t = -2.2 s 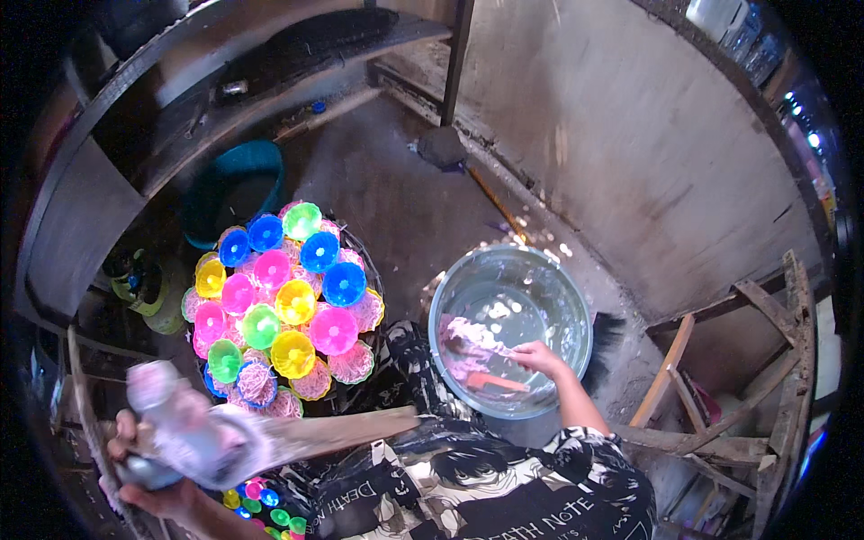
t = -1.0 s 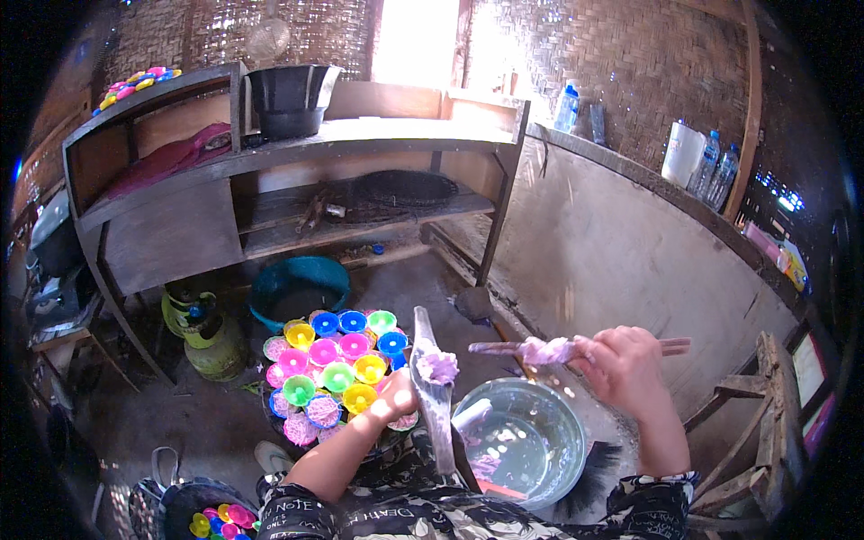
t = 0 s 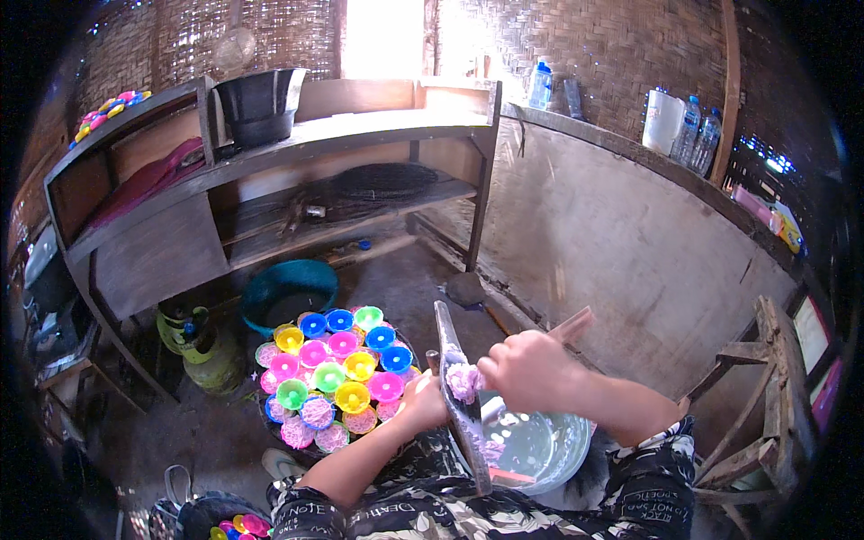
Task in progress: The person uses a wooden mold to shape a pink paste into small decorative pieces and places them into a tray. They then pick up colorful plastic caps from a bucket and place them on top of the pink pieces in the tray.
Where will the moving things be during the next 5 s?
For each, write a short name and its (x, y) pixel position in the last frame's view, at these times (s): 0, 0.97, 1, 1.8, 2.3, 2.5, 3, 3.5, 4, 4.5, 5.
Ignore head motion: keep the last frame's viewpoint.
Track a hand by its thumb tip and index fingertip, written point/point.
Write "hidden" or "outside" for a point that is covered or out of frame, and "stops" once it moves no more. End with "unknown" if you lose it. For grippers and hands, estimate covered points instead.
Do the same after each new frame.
wooden press mold with metal tube: (458, 385) (452, 363) (449, 362) (308, 345) (293, 411) (300, 404) (315, 400) (299, 395) (296, 372) (289, 368) (279, 359)
wooden plunger with white peg: (460, 432) (481, 417) (479, 416) (399, 400) (413, 358) (382, 355) (327, 386) (363, 352) (318, 316) (307, 332) (293, 334)
thin wooden stick spatula: (527, 351) (521, 376) (518, 381) (504, 428) hidden hidden hidden hidden hidden hidden hidden
left hand: (464, 407)/(458, 387) (457, 372)/(455, 359) (452, 368)/(453, 359) (359, 374)/(354, 345) (327, 428)/(314, 356) (323, 418)/(312, 384) (339, 414)/(327, 385) (207, 376)/(245, 282) (224, 309)/(214, 218) (197, 302)/(215, 286) (185, 307)/(201, 294)
right hand: (490, 386)/(498, 372) (519, 390)/(523, 377) (517, 396)/(520, 383) (508, 419)/(515, 408) (454, 371)/(380, 351) (377, 404)/(374, 295) (354, 451)/(322, 382) (414, 394)/(354, 431) (406, 325)/(359, 387) (369, 348)/(359, 377) (361, 356)/(355, 365)

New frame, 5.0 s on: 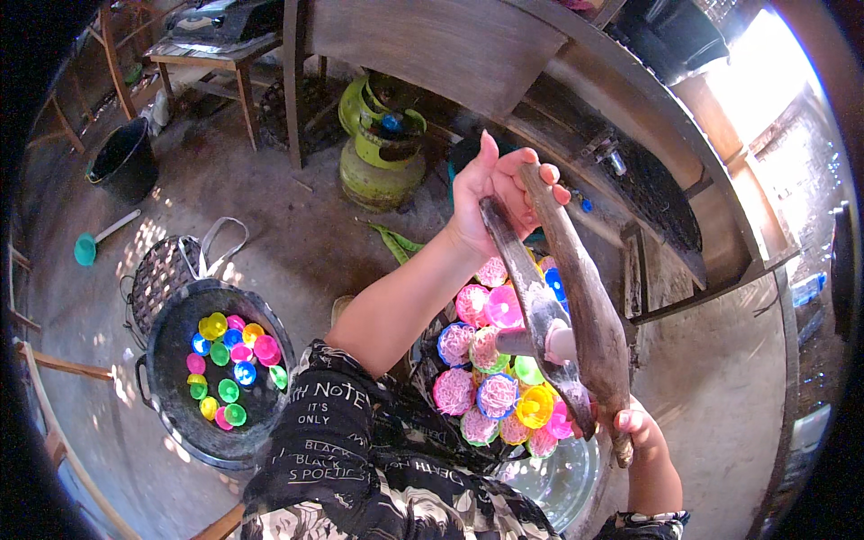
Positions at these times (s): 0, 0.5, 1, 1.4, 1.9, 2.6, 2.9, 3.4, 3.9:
wooden press mold with metal tube: (549, 340) (535, 343) (582, 339) (563, 304) (556, 294) (547, 301) (543, 279) (640, 384) (556, 499)
wooden plunger with white peg: (599, 343) (582, 344) (642, 338) (599, 300) (586, 286) (570, 292) (573, 278) (680, 408) outside
left hand: (472, 134)/(526, 155) (463, 139)/(505, 162) (492, 66)/(598, 85) (484, 117)/(543, 117) (475, 116)/(525, 128) (465, 127)/(510, 144) (449, 99)/(529, 120) (606, 381)/(601, 361) (551, 502)/(574, 482)
right hand: (619, 425)/(573, 385) (604, 427)/(568, 370) (672, 386)/(588, 377) (627, 334)/(584, 350) (609, 331)/(589, 357) (601, 338)/(589, 367) (602, 339)/(573, 350) (672, 383)/(713, 343) outside/(696, 526)

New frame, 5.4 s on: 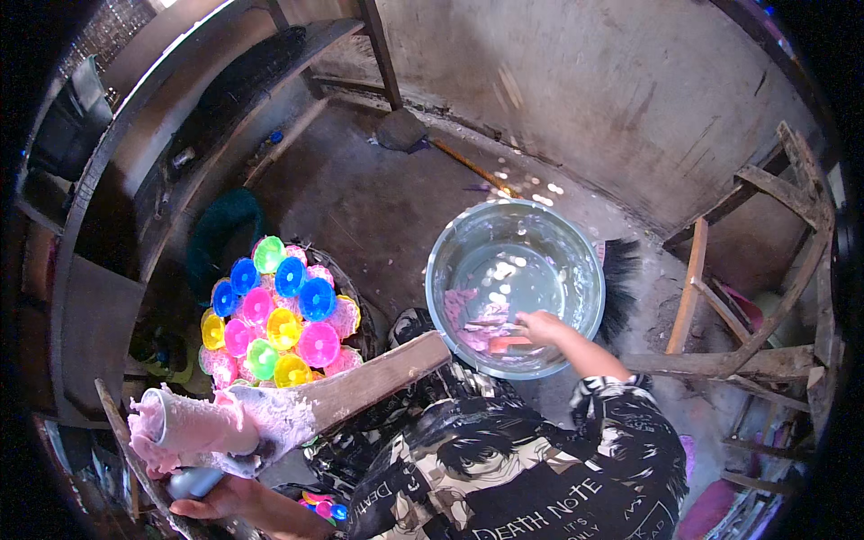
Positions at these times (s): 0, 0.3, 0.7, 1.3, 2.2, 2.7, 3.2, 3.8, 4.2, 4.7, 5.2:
wooden press mold with metal tube: (143, 475) (146, 473) (150, 465) (158, 450) (168, 463) (171, 470) (199, 490) (393, 318) (397, 280) (345, 259) (407, 277)
wooden plunger with white peg: (273, 420) (281, 417) (298, 414) (321, 403) (324, 406) (327, 408) (311, 407) (400, 367) (407, 335) (426, 332) (452, 337)
thin wooden stick spatula: (502, 328) (515, 341) (513, 342) (519, 336) (503, 347) (508, 342) (516, 318) (508, 308) (492, 389) (473, 317) (522, 298)
left hand: (167, 505)/(148, 461) (183, 519)/(157, 471) (190, 510)/(163, 460) (200, 496)/(172, 440) (222, 501)/(187, 448) (230, 508)/(196, 455) (241, 472)/(208, 431) (405, 343)/(397, 297) (399, 300)/(391, 263) (377, 291)/(360, 254) (421, 300)/(406, 263)
right hand: (521, 334)/(518, 322) (529, 352)/(529, 350) (513, 353)/(517, 354) (527, 346)/(525, 345) (502, 357)/(504, 356) (491, 352)/(493, 351) (522, 323)/(520, 330) (547, 281)/(509, 231) (464, 345)/(423, 328) (504, 288)/(502, 248) (491, 289)/(523, 254)

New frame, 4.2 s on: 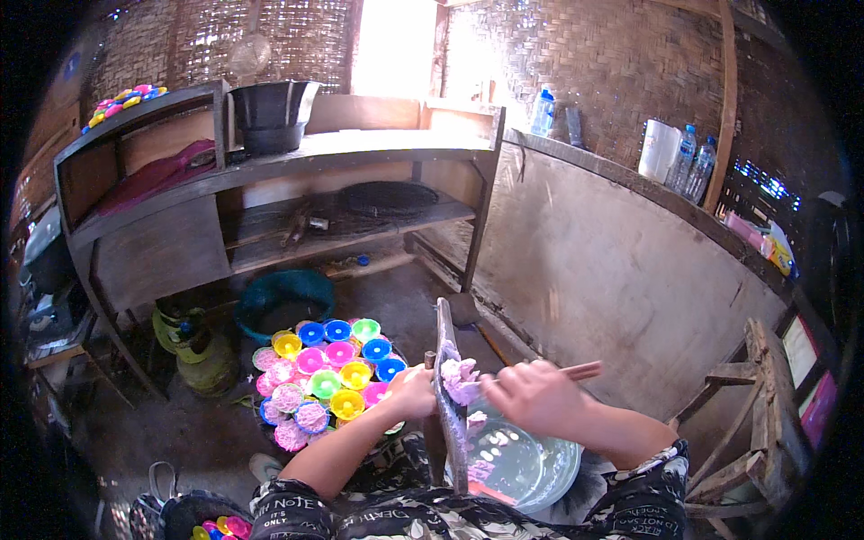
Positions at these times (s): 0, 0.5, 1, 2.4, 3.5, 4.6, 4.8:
wooden press mold with metal tube: (451, 385) (423, 359) (463, 381) (450, 366) (335, 319) (370, 379) (295, 338)
wooden plunger with white peg: (439, 423) (450, 428) (474, 429) (474, 427) (430, 368) (445, 384) (416, 385)
thin wooden stick spatula: (533, 381) (523, 371) (550, 353) (507, 368) (512, 408) (527, 440) (492, 485)
left hand: (448, 396)/(450, 374) (434, 386)/(431, 361) (466, 397)/(465, 374) (450, 378)/(448, 366) (382, 342)/(374, 325) (403, 377)/(404, 358) (362, 360)/(350, 338)
right hand: (508, 394)/(495, 376) (530, 383)/(534, 364) (528, 372)/(545, 363) (511, 385)/(519, 372) (515, 419)/(519, 407) (530, 437)/(538, 433) (503, 425)/(476, 430)

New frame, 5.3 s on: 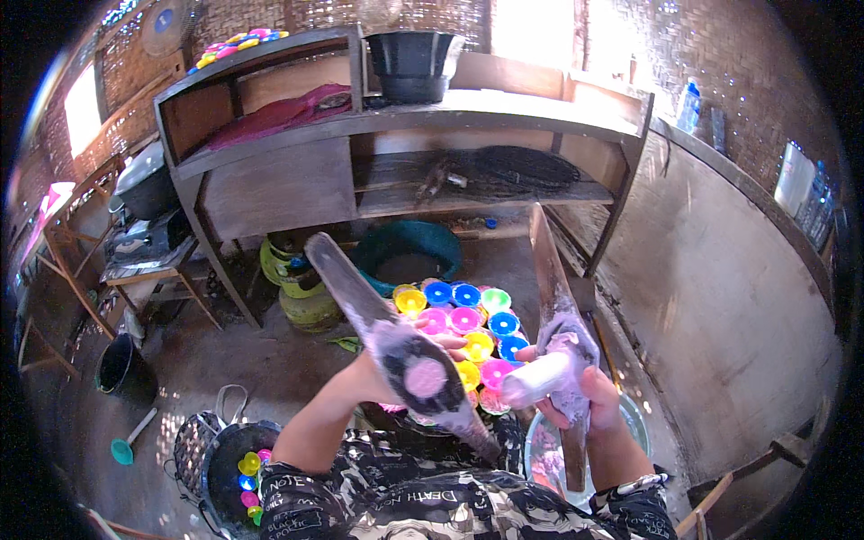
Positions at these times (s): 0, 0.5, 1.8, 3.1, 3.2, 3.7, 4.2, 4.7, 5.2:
wooden press mold with metal tube: (421, 375) (447, 373) (488, 356) (465, 355) (464, 350) (465, 333) (459, 325) (465, 307) (483, 301)
wooden plunger with white peg: (568, 359) (487, 362) (518, 333) (490, 347) (488, 343) (481, 317) (472, 312) (487, 302) (504, 299)
left hand: (438, 402)/(457, 345) (453, 389)/(457, 354) (383, 252)/(424, 235) (364, 241)/(413, 227) (359, 232)/(410, 213) (362, 237)/(398, 227) (360, 235)/(391, 235) (448, 292)/(456, 323) (437, 346)/(432, 334)
right hand: (597, 377)/(536, 340) (480, 424)/(492, 348) (567, 345)/(546, 384) (548, 378)/(535, 402) (552, 366)/(533, 397) (526, 326)/(535, 368) (516, 329)/(521, 356) (525, 331)/(515, 346) (537, 334)/(523, 354)

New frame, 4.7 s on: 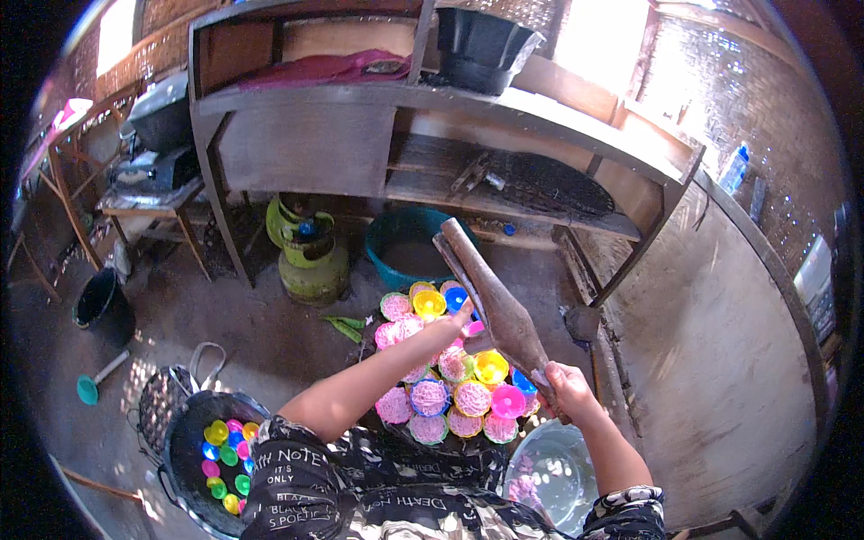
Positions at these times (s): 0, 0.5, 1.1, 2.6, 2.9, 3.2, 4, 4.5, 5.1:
wooden press mold with metal tube: (489, 323) (511, 322) (529, 432) (513, 437) (517, 443) (531, 445) (559, 446) (532, 443) (542, 444)
wooden plunger with white peg: (513, 323) (534, 325) (556, 403) (535, 443) (539, 443) (549, 445) (568, 435) (549, 439) (558, 440)
thin wooden stick spatula: hidden (544, 506) (544, 506) (544, 506) (537, 509) (516, 514) (516, 516) (515, 495) (523, 464)
left hand: (472, 302)/(469, 333) (448, 357)/(443, 342) (525, 427)/(540, 412) (520, 452)/(534, 420) (524, 454)/(533, 428) (537, 449)/(537, 440) (555, 454)/(565, 437) (533, 454)/(540, 441) (545, 448)/(552, 436)
right hand: (548, 364)/(529, 374) (559, 369)/(539, 385) (527, 423)/(565, 374) (530, 511)/(549, 501) (538, 519)/(536, 516) (512, 525)/(512, 526) (503, 512)/(502, 515) (500, 490)/(498, 497) (512, 467)/(512, 472)

